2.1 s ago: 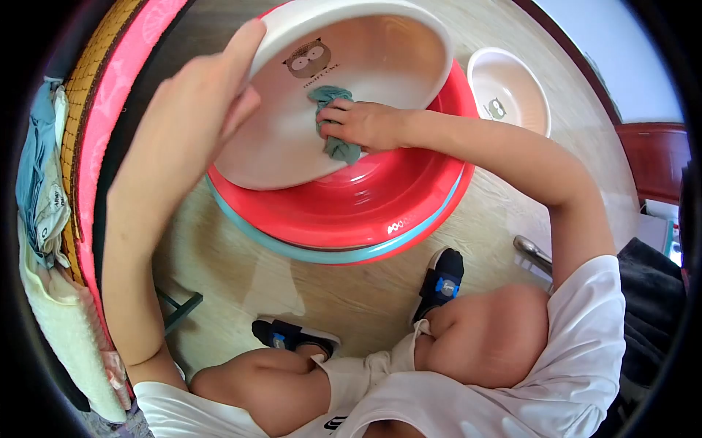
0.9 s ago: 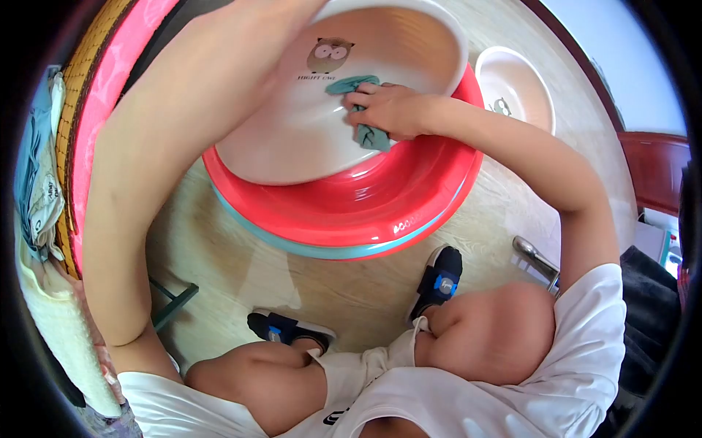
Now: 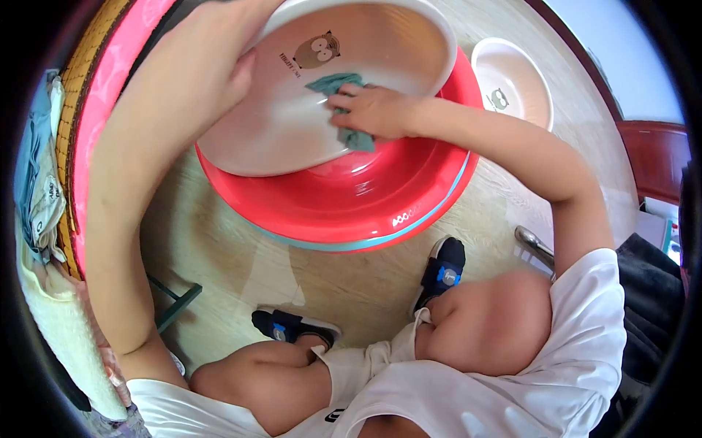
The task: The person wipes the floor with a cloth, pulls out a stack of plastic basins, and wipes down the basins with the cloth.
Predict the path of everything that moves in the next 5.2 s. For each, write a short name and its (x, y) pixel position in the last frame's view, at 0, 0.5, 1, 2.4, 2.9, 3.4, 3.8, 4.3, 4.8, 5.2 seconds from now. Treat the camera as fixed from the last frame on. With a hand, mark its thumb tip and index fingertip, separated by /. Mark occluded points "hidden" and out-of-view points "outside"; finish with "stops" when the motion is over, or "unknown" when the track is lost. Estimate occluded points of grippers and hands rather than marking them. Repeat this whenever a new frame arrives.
large cream plastic basin with owl print: (327, 83) (331, 79) (333, 84) (322, 92) (302, 79) (313, 54) (333, 97) (339, 105) (330, 105) (328, 104)
green cleaning cloth: (347, 109) (355, 112) (354, 113) (341, 125) (383, 37) (363, 94) (421, 24) (355, 41) (281, 140) (377, 129)
left hand: (252, 47)/outside (250, 98)/(231, 65) (265, 32)/outside (242, 100)/(239, 32) (238, 62)/outside (200, 52)/outside (244, 120)/(240, 77) (257, 135)/(249, 104) (255, 136)/(246, 99) (252, 127)/(244, 88)
right hand: (374, 134)/(336, 123) (382, 133)/(341, 123) (381, 131)/(342, 121) (370, 144)/(326, 135) (392, 60)/(382, 54) (381, 112)/(357, 105) (428, 27)/(409, 8) (354, 30)/(365, 24) (274, 146)/(250, 126) (381, 107)/(349, 114)

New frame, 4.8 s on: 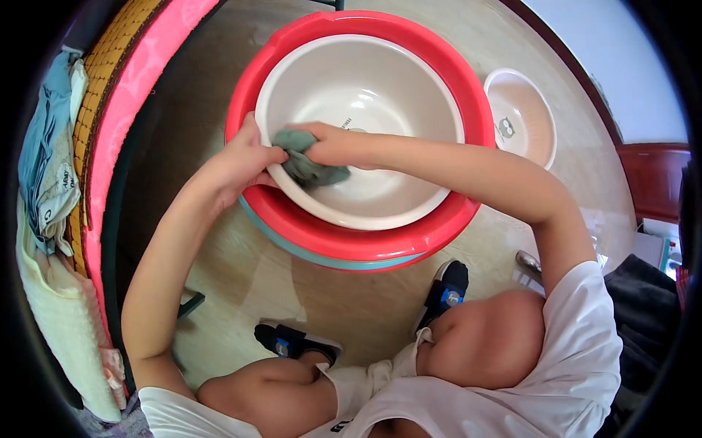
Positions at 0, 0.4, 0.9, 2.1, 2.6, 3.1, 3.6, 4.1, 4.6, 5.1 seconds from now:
large cream plastic basin with owl print: (359, 129) (358, 129) (387, 81) (356, 137) (352, 138) (351, 142) (352, 153) (356, 133) (358, 136) (367, 134)
green cleaning cloth: (307, 159) (401, 156) (517, 95) (366, 59) (344, 156) (342, 63) (265, 147) (317, 173) (443, 132) (368, 46)
left hand: (286, 153)/(276, 115) (286, 144)/(276, 104) (310, 122)/(333, 69) (378, 255)/(392, 227) (375, 256)/(392, 228) (375, 254)/(383, 240) (375, 257)/(388, 236) (370, 259)/(381, 241) (374, 258)/(395, 226) (375, 262)/(401, 225)
right hand: (301, 164)/(275, 141) (407, 136)/(375, 139) (554, 81)/(516, 53) (360, 61)/(359, 36) (372, 191)/(345, 166) (345, 61)/(341, 42) (282, 162)/(264, 142) (365, 236)/(352, 228) (449, 156)/(431, 136) (372, 51)/(373, 36)

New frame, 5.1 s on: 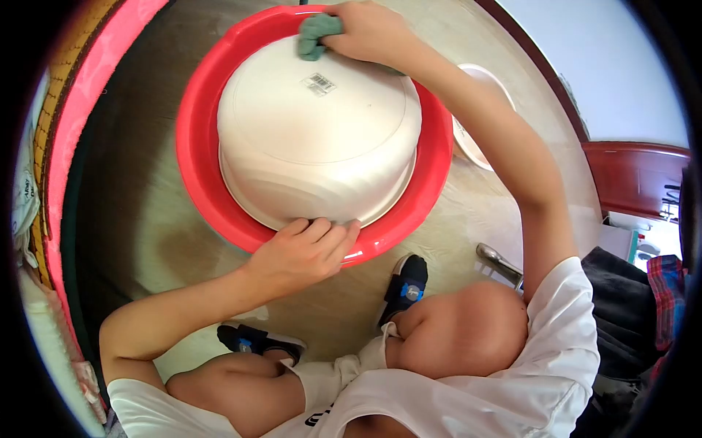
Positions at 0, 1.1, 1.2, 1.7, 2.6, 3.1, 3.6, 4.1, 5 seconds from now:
large cream plastic basin with owl print: (318, 129) (321, 132) (322, 134) (317, 135) (370, 119) (370, 122) (343, 116) (342, 111) (345, 78)
green cleaning cloth: (324, 38) (388, 55) (399, 65) (373, 212) (522, 92) (518, 62) (372, 61) (417, 75) (453, 85)
left hand: (328, 261)/(352, 222) (331, 266)/(359, 224) (329, 268)/(358, 225) (329, 265)/(334, 250) (293, 25)/(269, 35) (320, 75)/(278, 92) (327, 78)/(289, 87) (321, 94)/(280, 103) (245, 145)/(213, 154)
right hand: (327, 43)/(330, 28) (385, 50)/(381, 44) (395, 63)/(391, 59) (369, 218)/(356, 202) (556, 87)/(546, 68) (510, 87)/(506, 2) (364, 76)/(364, 22) (409, 78)/(414, 43) (437, 96)/(462, 67)

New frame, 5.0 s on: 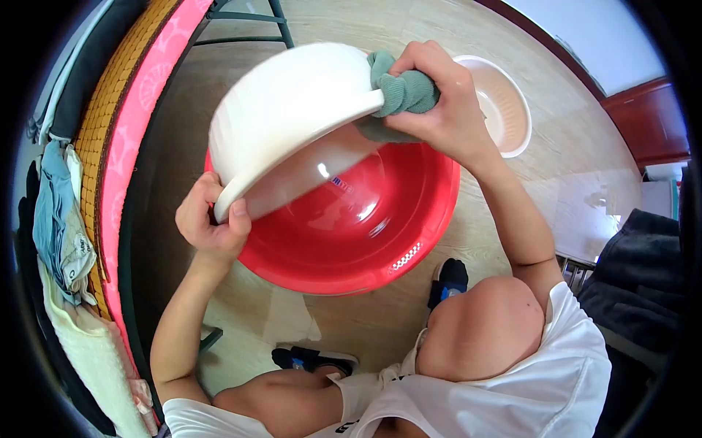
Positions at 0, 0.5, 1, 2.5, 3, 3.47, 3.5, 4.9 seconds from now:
large cream plastic basin with owl print: (302, 126) (280, 145) (282, 144) (275, 132) (291, 141) (306, 121) (306, 116) (309, 126)
green cleaning cloth: (399, 96) (350, 129) (384, 133) (316, 146) (400, 130) (426, 117) (428, 113) (404, 135)
left hand: (244, 195)/(226, 205) (309, 196)/(270, 176) (317, 202)/(271, 201) (309, 206)/(259, 192) (296, 212)/(259, 210) (263, 201)/(229, 199) (265, 204)/(229, 199) (259, 175)/(233, 180)
right hand: (390, 111)/(400, 77) (360, 148)/(352, 123) (376, 155)/(380, 127) (340, 159)/(321, 134) (387, 147)/(395, 127) (405, 126)/(423, 107) (408, 123)/(425, 102) (405, 123)/(414, 105)

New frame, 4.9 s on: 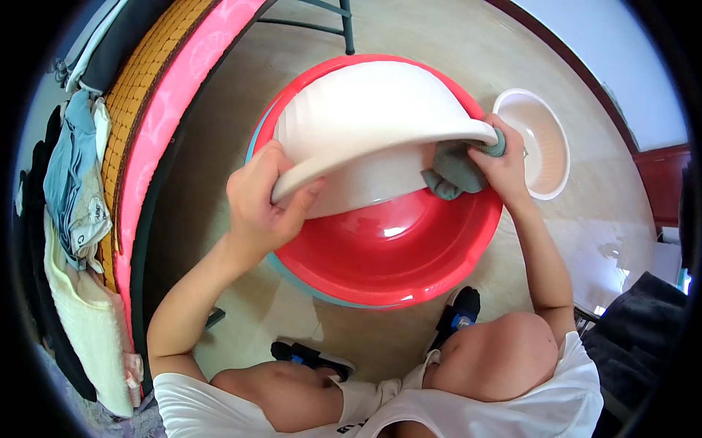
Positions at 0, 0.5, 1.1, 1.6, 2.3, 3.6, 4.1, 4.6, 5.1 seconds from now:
large cream plastic basin with owl print: (378, 137) (371, 141) (367, 155) (390, 152) (371, 165) (395, 192) (402, 200) (409, 185) (406, 189)
green cleaning cloth: (463, 164) (410, 174) (408, 189) (501, 180) (428, 179) (368, 102) (365, 95) (395, 76) (399, 88)
left hand: (320, 180)/(290, 180) (323, 230)/(281, 165) (353, 240)/(334, 225) (337, 224)/(296, 221) (272, 153)/(289, 122) (403, 271)/(360, 206) (396, 160)/(393, 132) (391, 283)/(397, 245) (431, 176)/(418, 137)
right hand: (467, 153)/(479, 137) (438, 169)/(439, 154) (427, 200)/(421, 182) (491, 180)/(504, 165) (445, 182)/(432, 157) (344, 83)/(340, 60) (344, 74)/(339, 50) (379, 61)/(372, 56) (381, 70)/(374, 52)

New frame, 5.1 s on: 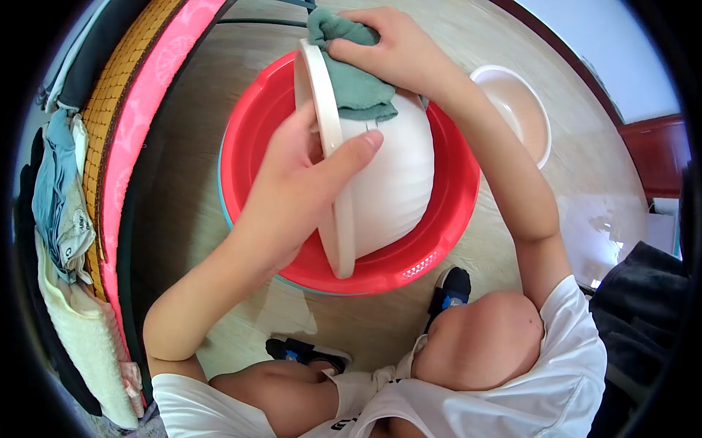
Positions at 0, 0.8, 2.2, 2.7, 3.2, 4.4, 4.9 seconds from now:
large cream plastic basin with owl print: (365, 166) (350, 157) (341, 177) (340, 186) (316, 176) (388, 35) (357, 53)
green cleaning cloth: (353, 68) (344, 65) (319, 85) (317, 107) (374, 70) (504, 151) (450, 158)
left hand: (382, 148)/(371, 112) (393, 247)/(383, 179) (346, 168)/(344, 127) (353, 273)/(358, 238) (259, 214)/(279, 189) (369, 133)/(401, 117) (337, 151)/(367, 125)
right hand: (332, 53)/(328, 37) (322, 52)/(318, 49) (297, 62)/(304, 43) (292, 84)/(301, 66) (333, 51)/(339, 56) (530, 93)/(490, 79) (459, 102)/(445, 101)

